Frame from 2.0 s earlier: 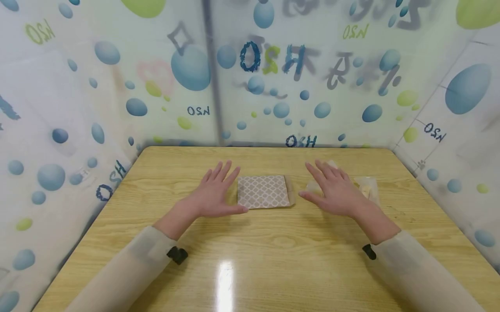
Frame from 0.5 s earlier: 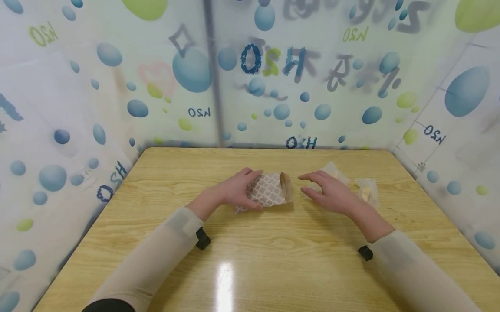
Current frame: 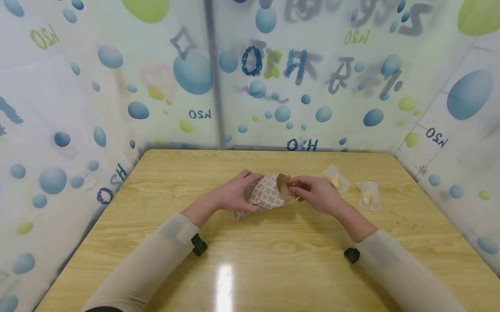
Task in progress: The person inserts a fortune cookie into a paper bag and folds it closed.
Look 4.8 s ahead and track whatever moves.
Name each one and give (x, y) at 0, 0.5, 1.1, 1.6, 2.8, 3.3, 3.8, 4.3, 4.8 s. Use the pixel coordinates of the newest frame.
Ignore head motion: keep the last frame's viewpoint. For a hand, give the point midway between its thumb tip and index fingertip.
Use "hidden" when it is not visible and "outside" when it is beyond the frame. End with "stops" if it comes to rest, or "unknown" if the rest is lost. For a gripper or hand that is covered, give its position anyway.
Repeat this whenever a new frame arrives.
fortune cookie in clear wrapper: (367, 197) (367, 197) (367, 197) hidden (353, 191) (313, 184) (288, 186) (283, 188) (282, 188)
right hand: (285, 187) (281, 184) (284, 188) (324, 176) (349, 183) (310, 177) (286, 177) (281, 182) (283, 183)

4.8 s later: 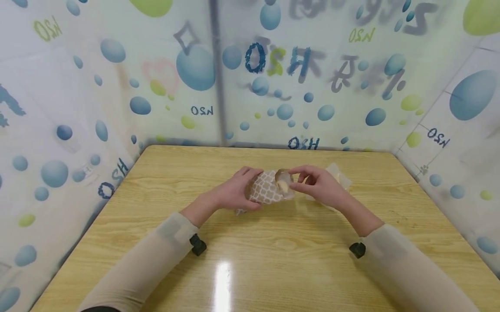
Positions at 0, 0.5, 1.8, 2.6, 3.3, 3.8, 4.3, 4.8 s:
fortune cookie in clear wrapper: hidden hidden (319, 200) (318, 195) (301, 189) (293, 187) (292, 186) (289, 185)
right hand: (285, 180) (280, 184) (314, 198) (313, 193) (300, 183) (292, 179) (290, 178) (284, 179)

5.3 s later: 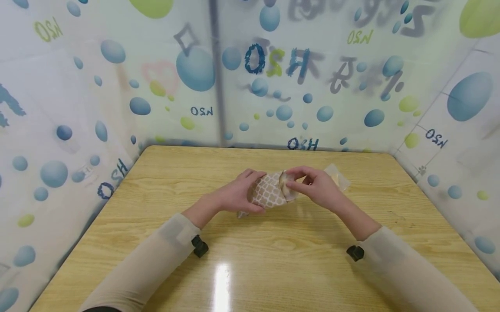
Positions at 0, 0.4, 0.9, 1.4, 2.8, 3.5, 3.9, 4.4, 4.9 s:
right hand: (283, 180) (292, 176) (290, 178) (287, 179) (280, 183) (308, 173) (329, 172) stops

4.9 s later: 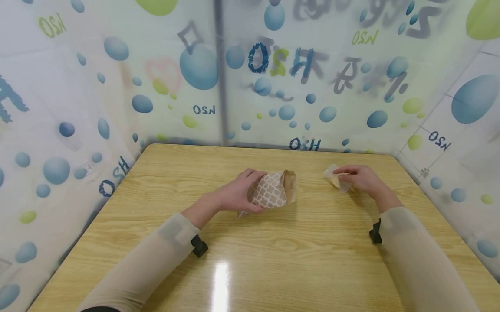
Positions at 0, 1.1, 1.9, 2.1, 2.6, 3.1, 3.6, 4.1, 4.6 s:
fortune cookie in clear wrapper: (337, 179) (333, 191) (318, 186) (314, 184) (297, 189) (295, 188) stops
right hand: (333, 174) (326, 186) (314, 182) (311, 180) (298, 184) (295, 182) (295, 182) (291, 183) (289, 185)

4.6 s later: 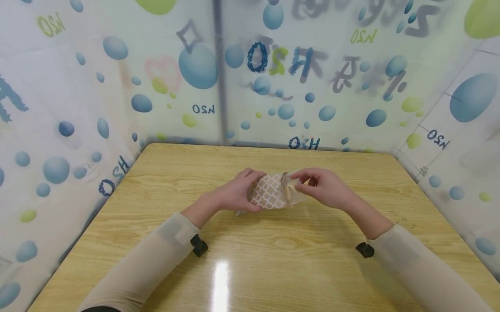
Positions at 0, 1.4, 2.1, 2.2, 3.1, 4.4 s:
right hand: (289, 183) (286, 180) (284, 185) (282, 185) (278, 188) (290, 181)

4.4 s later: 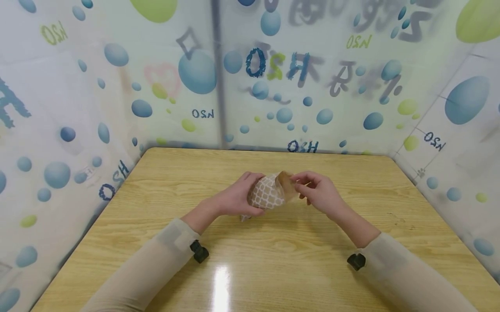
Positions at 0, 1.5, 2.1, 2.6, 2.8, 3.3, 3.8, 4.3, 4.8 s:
left hand: (261, 195) (264, 187) (259, 178) (262, 185) (262, 186) (261, 179) (259, 179) (259, 181) (269, 181)
right hand: (289, 184) (278, 181) (283, 176) (278, 184) (277, 184) (279, 179) (282, 179) (285, 182) (278, 180)

